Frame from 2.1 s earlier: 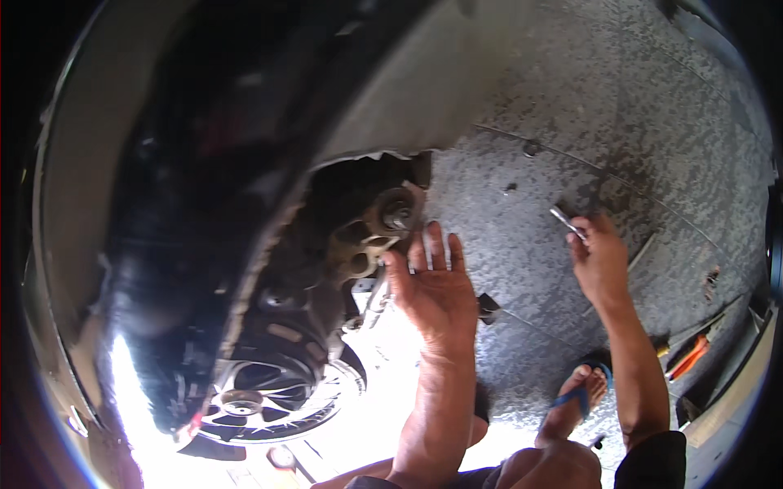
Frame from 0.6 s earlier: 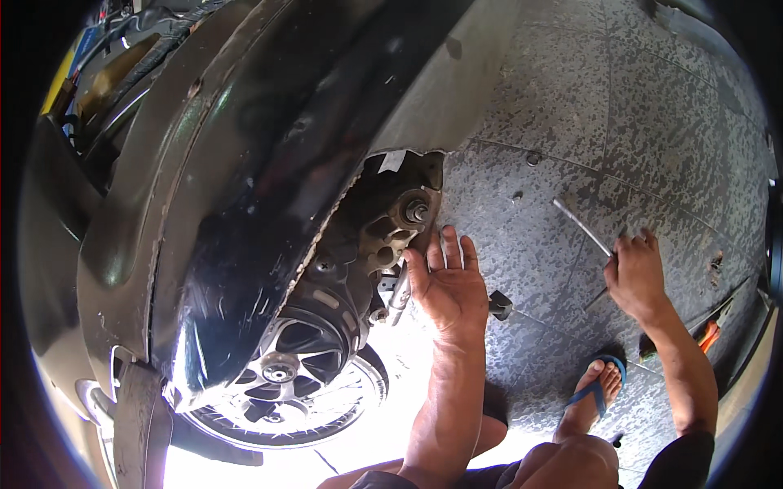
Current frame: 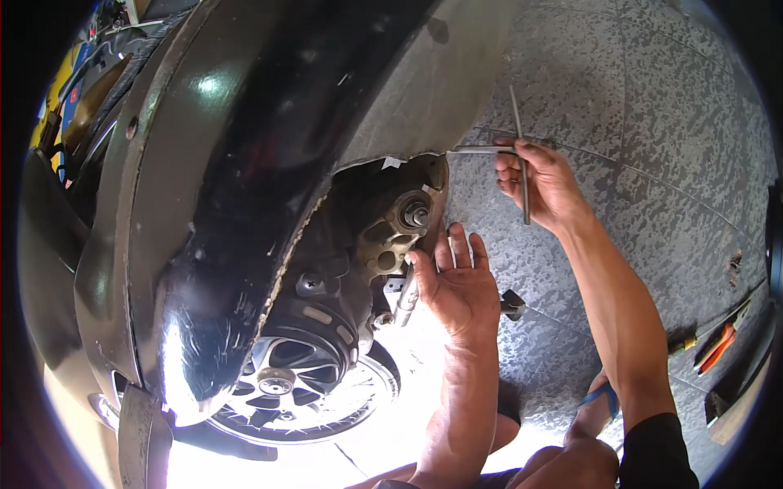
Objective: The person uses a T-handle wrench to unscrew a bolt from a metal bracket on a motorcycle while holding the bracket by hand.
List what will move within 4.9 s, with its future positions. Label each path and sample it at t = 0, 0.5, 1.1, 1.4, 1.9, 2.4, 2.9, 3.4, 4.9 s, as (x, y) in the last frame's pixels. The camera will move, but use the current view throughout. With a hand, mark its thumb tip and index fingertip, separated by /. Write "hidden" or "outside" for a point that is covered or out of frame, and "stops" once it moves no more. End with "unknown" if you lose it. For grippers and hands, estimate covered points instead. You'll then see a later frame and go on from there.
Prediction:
metal T-handle socket wrench: (502, 149) (469, 153) (465, 157) (481, 159) (629, 295) (612, 309) (612, 309) (612, 309) (531, 274)
small metal bolt: (530, 189) (530, 189) (530, 189) (530, 189) (530, 189) (528, 196) (596, 215) (608, 247) hidden
right hand: (523, 138)/(502, 141) (485, 136)/(469, 142) (474, 146)/(462, 160) (497, 149)/(485, 164) (638, 306)/(626, 304) (549, 207)/(548, 200) (597, 212)/(596, 203) (609, 238)/(612, 236) (570, 243)/(575, 230)

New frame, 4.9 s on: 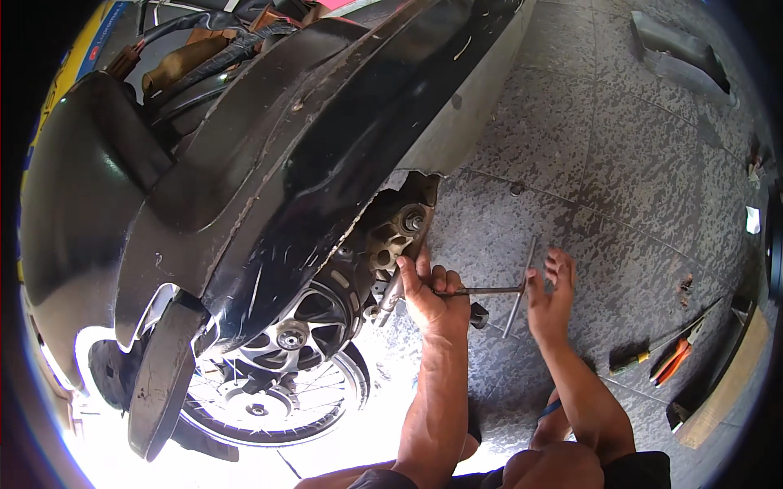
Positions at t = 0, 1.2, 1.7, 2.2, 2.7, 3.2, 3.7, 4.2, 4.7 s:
metal T-handle socket wrench: (495, 290) (475, 177) (462, 181) (466, 174) (467, 180) (471, 178) stops
left hand: (396, 255)/(414, 242) (397, 259)/(412, 245) (401, 258)/(412, 242) (439, 210)/(439, 200) (445, 160)/(455, 163) (464, 155)/(472, 156) (474, 206)/(474, 208) (434, 258)/(456, 253) (402, 234)/(428, 208)
right hand: (529, 266)/(535, 255) (487, 167)/(475, 169) (465, 159)/(456, 165) (462, 156)/(452, 172) (464, 164)/(452, 170) (475, 151)/(461, 168) (464, 153)/(466, 179) (472, 150)/(467, 148) (500, 146)/(465, 176)

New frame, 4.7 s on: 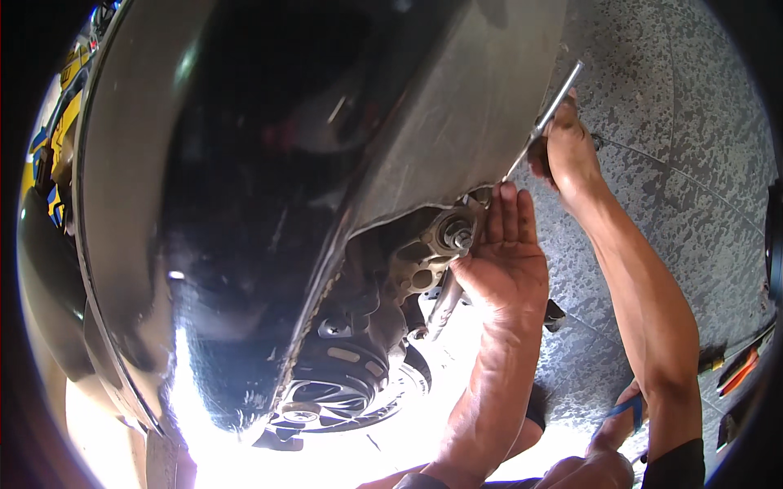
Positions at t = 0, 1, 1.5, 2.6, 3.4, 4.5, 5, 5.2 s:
left hand: (451, 223)/(481, 184) (475, 202)/(487, 182) (504, 106)/(512, 112) (499, 108)/(510, 114) (486, 105)/(485, 104) (507, 107)/(519, 109) (507, 318)/(519, 303) (439, 332)/(458, 323)
right hand: (568, 90)/(527, 134) (516, 97)/(498, 102) (528, 89)/(508, 90) (529, 96)/(510, 132) (543, 119)/(528, 119) (548, 105)/(533, 127) (539, 107)/(523, 117) (546, 107)/(524, 102)

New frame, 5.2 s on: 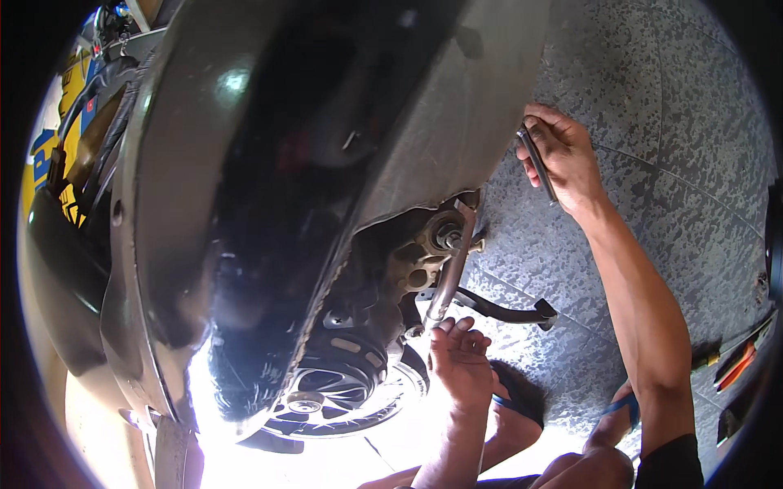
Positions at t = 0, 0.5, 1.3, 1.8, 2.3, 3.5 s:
metal T-handle socket wrench: (522, 132) (517, 128) (518, 143) (515, 142) (515, 142) (685, 249)
left hand: (435, 331)/(453, 322) (440, 331)/(440, 324) (442, 342)/(438, 341) (449, 341)/(444, 336) (440, 354)/(446, 347) (446, 337)/(451, 339)
right hand: (534, 111)/(514, 107) (532, 127)/(510, 121) (520, 117)/(506, 148) (516, 125)/(503, 150) (516, 118)/(504, 142) (701, 248)/(682, 246)

